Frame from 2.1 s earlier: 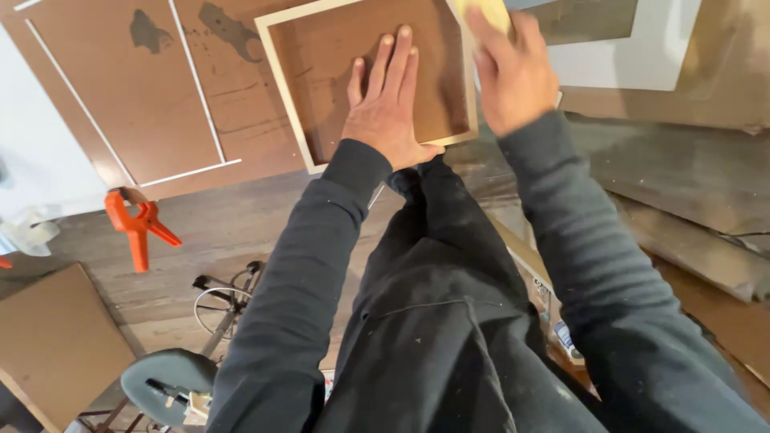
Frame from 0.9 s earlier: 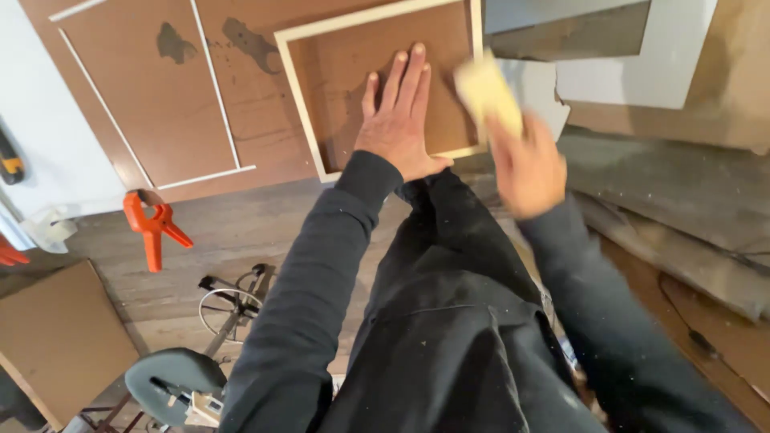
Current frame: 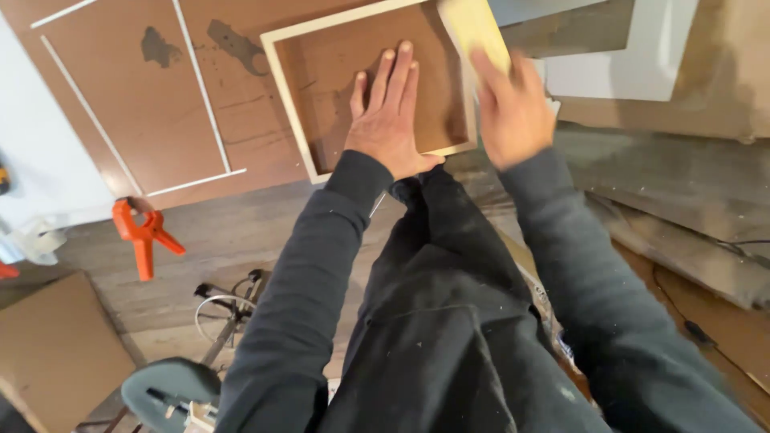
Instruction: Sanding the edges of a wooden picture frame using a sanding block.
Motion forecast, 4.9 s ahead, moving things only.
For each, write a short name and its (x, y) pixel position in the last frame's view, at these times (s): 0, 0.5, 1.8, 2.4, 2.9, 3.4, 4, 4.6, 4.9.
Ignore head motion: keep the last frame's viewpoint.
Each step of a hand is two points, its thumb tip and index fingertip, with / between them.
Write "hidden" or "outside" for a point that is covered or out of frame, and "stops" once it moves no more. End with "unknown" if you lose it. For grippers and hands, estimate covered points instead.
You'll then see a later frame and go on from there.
yellow sanding block: (478, 36) (472, 10) (471, 13) (474, 65) (480, 110) (484, 132) (477, 90) (472, 16) (477, 135)
right hand: (486, 90)/(479, 52) (484, 78)/(478, 39) (481, 69)/(475, 26) (480, 124)/(476, 86) (484, 154)/(477, 121) (488, 163)/(485, 130) (484, 135)/(478, 105) (465, 54)/(470, 10) (471, 165)/(477, 129)

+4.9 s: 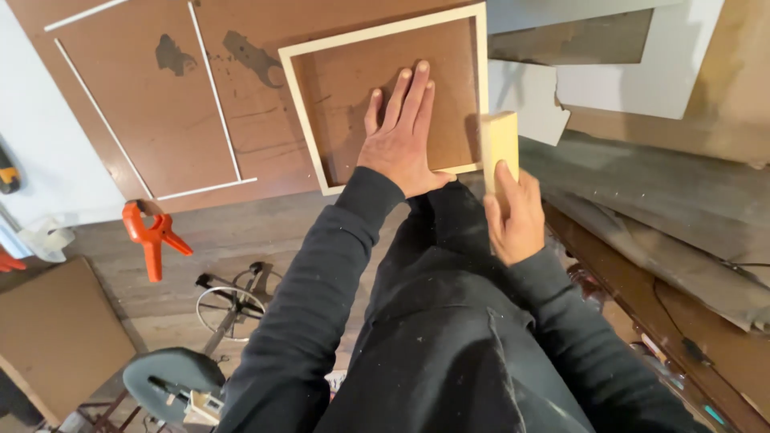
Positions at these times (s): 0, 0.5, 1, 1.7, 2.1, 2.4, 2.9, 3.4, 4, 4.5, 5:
light wooden picture frame: (391, 99) (396, 105) (392, 104) (392, 106) (393, 109) (395, 105) (392, 99) (400, 109) (405, 109) (401, 103) (402, 102)
yellow sanding block: (500, 159) (497, 165) (499, 154) (496, 27) (497, 38) (504, 147) (505, 97) (506, 59) (513, 44) (513, 52) (513, 108)
left hand: (449, 180)/(426, 83) (454, 185)/(431, 89) (453, 184)/(430, 88) (454, 186)/(429, 91) (452, 186)/(430, 91) (454, 186)/(431, 89) (454, 180)/(430, 84) (456, 188)/(435, 93) (461, 188)/(442, 92) stops
right hand: (492, 187)/(501, 154) (492, 207)/(497, 174) (507, 165)/(507, 129) (503, 29)/outside (505, 45)/(510, 1) (511, 143)/(513, 101) (511, 114)/(512, 67) (512, 82)/(516, 37) (496, 58)/(521, 4) (503, 71)/(526, 21) (516, 127)/(524, 83)

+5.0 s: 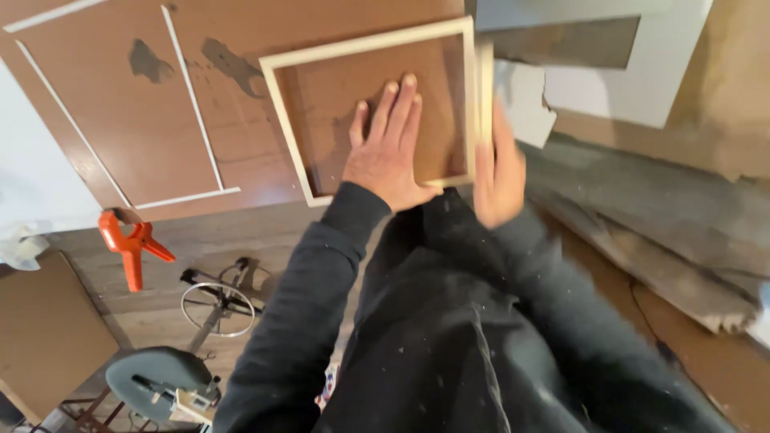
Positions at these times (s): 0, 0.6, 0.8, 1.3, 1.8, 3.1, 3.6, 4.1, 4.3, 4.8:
light wooden picture frame: (377, 112) (368, 111) (371, 107) (395, 117) (423, 142) (427, 113) (423, 113) (415, 106) stops
yellow sanding block: (485, 123) (467, 59) (471, 27) (544, 289) (499, 295) (514, 172) (498, 72) (510, 75) (515, 164) (510, 162)
left hand: (438, 193)/(414, 97) (431, 190)/(408, 93) (433, 188)/(410, 91) (343, 160)/(355, 148) (338, 198)/(335, 195) (470, 208)/(476, 124) (460, 215)/(475, 128) (457, 212)/(470, 125) (458, 208)/(471, 120) (458, 210)/(469, 117)
right hand: (487, 142)/(495, 97) (462, 108)/(475, 64) (458, 45)/(467, 15) (526, 305)/(547, 290) (483, 307)/(508, 294) (517, 180)/(522, 146) (518, 49)/(517, 30) (518, 72)/(518, 42) (515, 167)/(517, 128) (513, 167)/(516, 130)

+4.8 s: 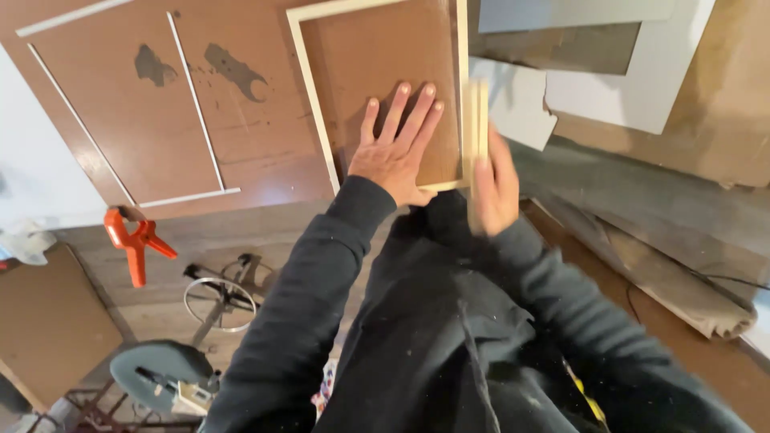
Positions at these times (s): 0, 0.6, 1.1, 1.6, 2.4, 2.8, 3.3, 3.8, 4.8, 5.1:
light wooden picture frame: (386, 94) (380, 95) (385, 94) (388, 91) (388, 85) (384, 86) (384, 77) (391, 72) (389, 82) (389, 84)
yellow sanding block: (476, 152) (469, 41) (477, 33) (481, 16) (477, 155) (477, 24) (480, 8) (483, 25) (487, 58) (473, 148)
left hand: (429, 201)/(435, 106) (425, 197)/(433, 102) (426, 198)/(436, 103) (429, 196)/(439, 104) (427, 191)/(437, 95) (429, 193)/(438, 97) (427, 188)/(436, 92) (433, 187)/(431, 84) (430, 182)/(427, 77) (428, 179)/(423, 71)
right hand: (479, 156)/(483, 119) (476, 46)/(482, 6) (483, 29)/outside (486, 10)/outside (482, 164)/(484, 121) (483, 35)/outside (481, 3)/outside (480, 11)/(488, 9) (475, 77)/(480, 47) (478, 178)/(471, 147)

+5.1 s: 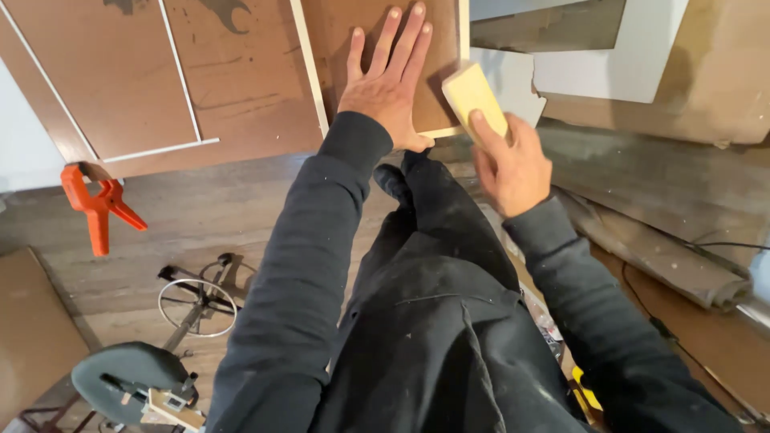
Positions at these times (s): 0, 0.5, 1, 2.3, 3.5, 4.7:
light wooden picture frame: (385, 41) (381, 41) (381, 35) (374, 29) stops
yellow sanding block: (476, 108) (473, 97) (474, 75) outside (470, 86) (471, 104)
right hand: (481, 142)/(476, 106) (485, 141)/(473, 106) (478, 126)/(474, 88) (472, 23)/outside (474, 135)/(469, 95) (478, 155)/(473, 119)

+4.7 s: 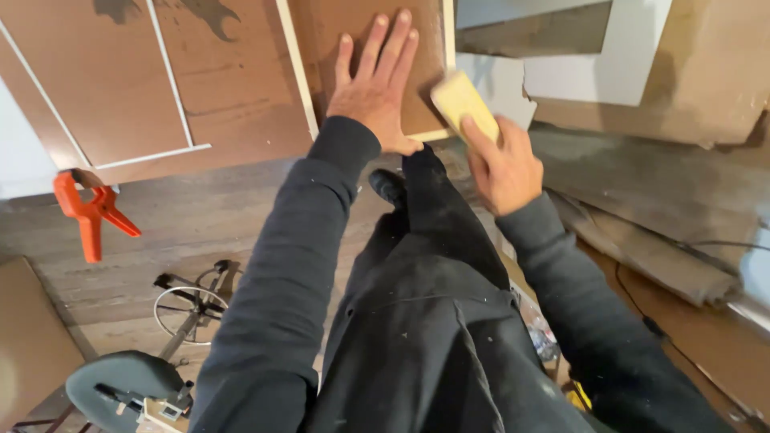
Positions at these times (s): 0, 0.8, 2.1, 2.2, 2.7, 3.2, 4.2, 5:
light wooden picture frame: (369, 46) (367, 43) (361, 35) (361, 31) (367, 37) (365, 32) (363, 44) (364, 35)
yellow sanding block: (467, 113) outside outside outside (471, 1) outside hidden (462, 130)
right hand: (475, 163)/(469, 128) (469, 15)/outside outside (472, 23)/outside (478, 54)/(466, 3) (480, 5)/outside outside (468, 133)/(469, 100)

